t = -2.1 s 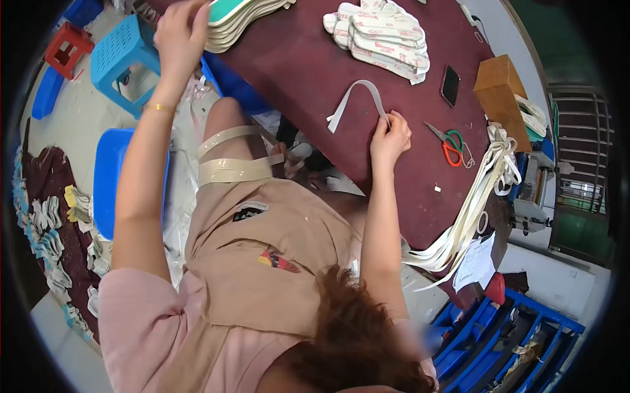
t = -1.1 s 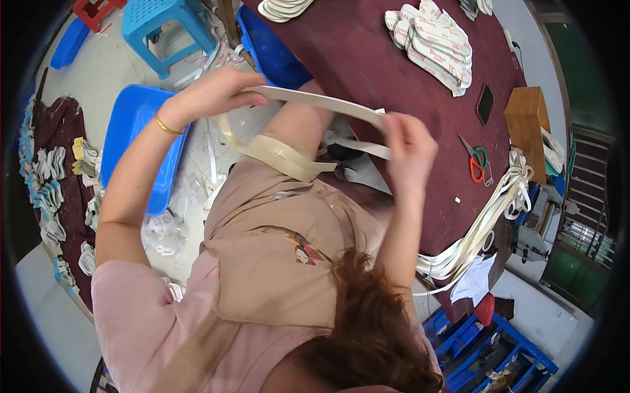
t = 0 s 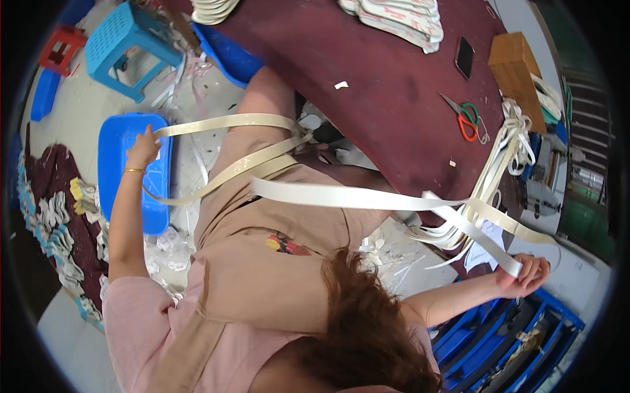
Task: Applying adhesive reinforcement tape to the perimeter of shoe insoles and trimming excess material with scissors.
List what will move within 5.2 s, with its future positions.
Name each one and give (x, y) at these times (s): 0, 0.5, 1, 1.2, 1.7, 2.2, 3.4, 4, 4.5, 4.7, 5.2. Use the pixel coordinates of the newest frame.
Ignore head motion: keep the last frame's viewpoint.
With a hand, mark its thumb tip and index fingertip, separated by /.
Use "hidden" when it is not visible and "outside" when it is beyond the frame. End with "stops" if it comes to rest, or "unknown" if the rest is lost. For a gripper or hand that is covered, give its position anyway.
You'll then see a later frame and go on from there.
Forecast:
red and green handled scissors: (464, 117) (464, 117) (464, 117) (464, 117) (462, 109) (375, 200) (452, 121) stops
long cream tape strip: (345, 196) (444, 254) (386, 206) (407, 184) (353, 105) (325, 112) (371, 87) (360, 89) (346, 138) (373, 157) (357, 165)
green insole with cream toe cap: (404, 8) (404, 8) (404, 8) (404, 8) (404, 8) (404, 8) outside outside (326, 89) (338, 113) (335, 109)
left hand: (159, 136)/(152, 128) (396, 223)/(398, 217) (374, 188)/(375, 179) (363, 179)/(360, 159) (282, 70)/(303, 63) (311, 130)/(303, 143) outside outside (306, 52)/(337, 62) (339, 86)/(352, 92) (347, 87)/(345, 91)
right hand: (547, 273)/(546, 267) (490, 301)/(491, 298) (446, 216)/(458, 195) (476, 194)/(472, 174) (467, 136)/(476, 122) (362, 213)/(370, 158) (421, 19)/(425, 14) (411, 11)/(405, 7) (359, 90)/(360, 71) (372, 106)/(371, 97) (383, 107)/(370, 100)

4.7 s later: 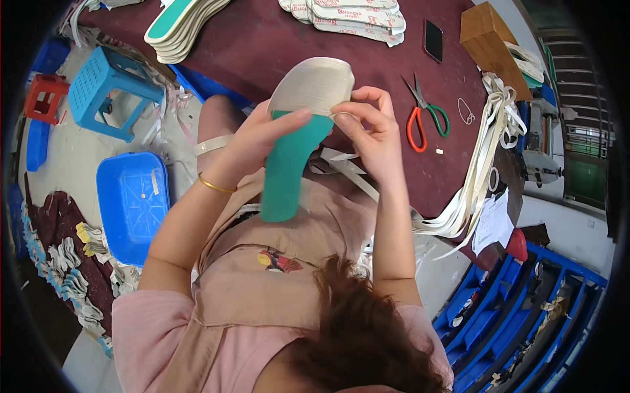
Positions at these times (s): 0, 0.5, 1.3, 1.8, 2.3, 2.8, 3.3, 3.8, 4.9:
long cream tape strip: (345, 167) (335, 174) (340, 167) (342, 153) (340, 163) (361, 179) (382, 187) (375, 181) (371, 169)
green insole with cream toe cap: (300, 133) (298, 128) (317, 129) (339, 60) (352, 61) (369, 70) (319, 159) (333, 156) (343, 125)
left hand: (301, 104)/(318, 106) (309, 103)/(311, 106) (347, 91)/(349, 96) (336, 76)/(347, 85) (345, 61)/(350, 74) (328, 189)/(318, 189) (362, 173)/(340, 145) (356, 160)/(328, 149) (341, 67)/(384, 97)
right hand: (341, 115)/(338, 106) (351, 113)/(338, 110) (349, 123)/(330, 132) (347, 92)/(346, 110) (361, 117)/(363, 114) (386, 132)/(386, 132) (369, 164)/(371, 151) (387, 155)/(389, 151) (377, 149)/(373, 157)

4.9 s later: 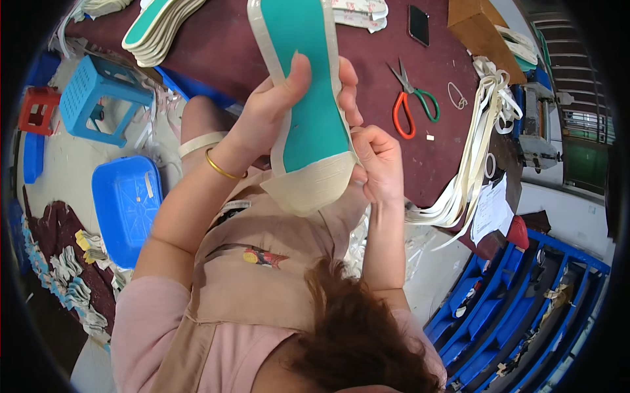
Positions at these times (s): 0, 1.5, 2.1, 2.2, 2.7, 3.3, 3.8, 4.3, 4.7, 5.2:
red and green handled scissors: (411, 96) (319, 164) (375, 92) (381, 80) (398, 72) (398, 72) (398, 72) (398, 72) (398, 72) (409, 79)
long cream tape strip: (355, 157) (340, 150) (357, 190) (357, 190) (357, 190) (357, 190) (357, 190) (329, 174) (330, 210) (257, 196)
green insole with cream toe cap: (310, 108) (270, 104) (286, 119) (278, 109) (292, 97) (301, 151) (322, 163) (136, 36) (152, 15) (152, 15)
left hand: (296, 47)/(352, 75) (246, 62)/(271, 64) (252, 54)/(284, 54) (253, 51)/(285, 47) (314, 59)/(324, 51) (316, 62)/(338, 95) (309, 91)/(325, 75) (206, 6)/outside (334, 145)/(351, 163) (248, 121)/(242, 118)
right hand: (355, 133)/(351, 142) (325, 173)/(294, 151) (367, 105)/(386, 89) (365, 109)/(382, 89) (351, 106)/(342, 127) (348, 75)/(324, 76) (330, 128)/(304, 129) (348, 186)/(356, 180) (337, 243)/(325, 237) (423, 91)/(421, 82)

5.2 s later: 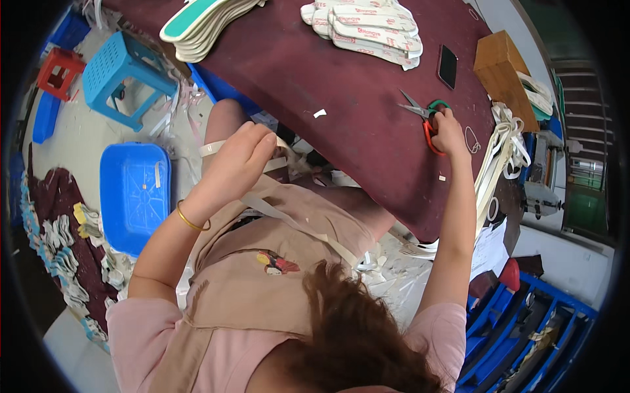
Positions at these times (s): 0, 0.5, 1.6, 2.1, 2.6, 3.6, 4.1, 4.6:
red and green handled scissors: (428, 117) (327, 211) (439, 142) stops
long cream tape strip: (281, 216) (295, 170) (357, 145) (375, 149) (379, 143) (352, 187) (357, 181) (366, 161)
green insole with cream toe cap: (374, 17) hidden (376, 13) (378, 14) (295, 2) (326, 132) (335, 130) (366, 108)
left hand: (280, 141)/(272, 136) (279, 175)/(274, 176) (389, 7)/outside (397, 7)/outside outside (335, 95)/(326, 79) (335, 94)/(327, 81) (364, 101)/(360, 97)
right hand: (439, 129)/(439, 120) (325, 228)/(306, 206) (380, 44)/(387, 41) (391, 42)/(394, 45) (383, 40)/(382, 41) (369, 119)/(361, 118) (348, 123)/(346, 130) (392, 93)/(370, 105)

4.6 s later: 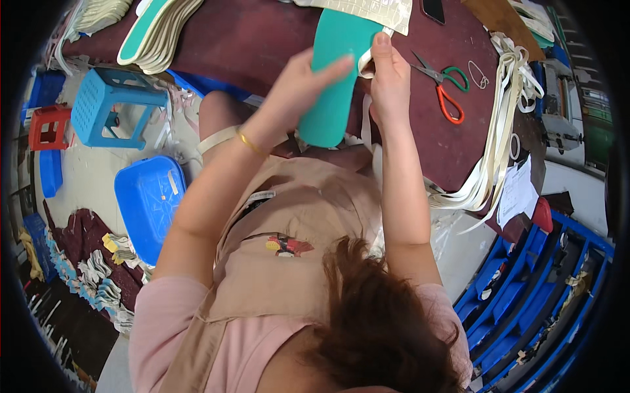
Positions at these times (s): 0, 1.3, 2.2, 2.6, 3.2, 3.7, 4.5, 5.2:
red and green handled scissors: (443, 84) (443, 84) (443, 84) (443, 84) (448, 86) (375, 151) (434, 54) (434, 54)
long cream tape strip: (366, 118) (424, 134) (397, 192) (433, 171) (371, 123) (383, 131) (384, 167) (384, 167)
green insole with cream toe cap: (345, 59) (298, 108) (400, 153) (422, 129) (296, 77) (322, 76) (332, 86) (334, 131)
left hand: (350, 53)/(347, 50) (340, 110)/(303, 93) (462, 105)/(451, 121) (459, 62)/(480, 125) (271, 32)/(299, 38) (310, 47)/(328, 41) (342, 31)/(348, 25) (343, 29)/(375, 61)
right hand: (381, 39)/(361, 57) (423, 115)/(427, 107) (413, 163)/(408, 168) (449, 157)/(444, 165) (457, 101)/(458, 92) (392, 145)/(345, 128) (412, 89)/(404, 100) (334, 162)/(324, 164)

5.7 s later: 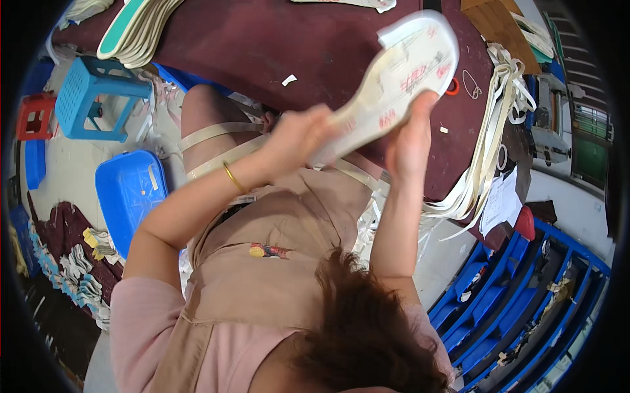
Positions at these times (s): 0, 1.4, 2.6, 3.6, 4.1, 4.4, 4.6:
red and green handled scissors: (452, 86) (452, 86) (431, 60) (319, 192) (439, 83) stops
long cream tape strip: (354, 173) (350, 170) (294, 88) (260, 197) (342, 161) (338, 122) (336, 101)
green insole with cream toe cap: (389, 88) (158, 28) outside stops
left hand: (342, 125)/(333, 126) outside (277, 105)/(291, 126) (257, 205)/(261, 197) (389, 100)/(398, 79) outside outside
right hand: (445, 96)/(408, 75) (373, 179)/(379, 167) (441, 89)/(445, 75) (310, 206)/(298, 189) (402, 106)/(398, 104) (361, 15)/(365, 8) (351, 12)/(353, 15)

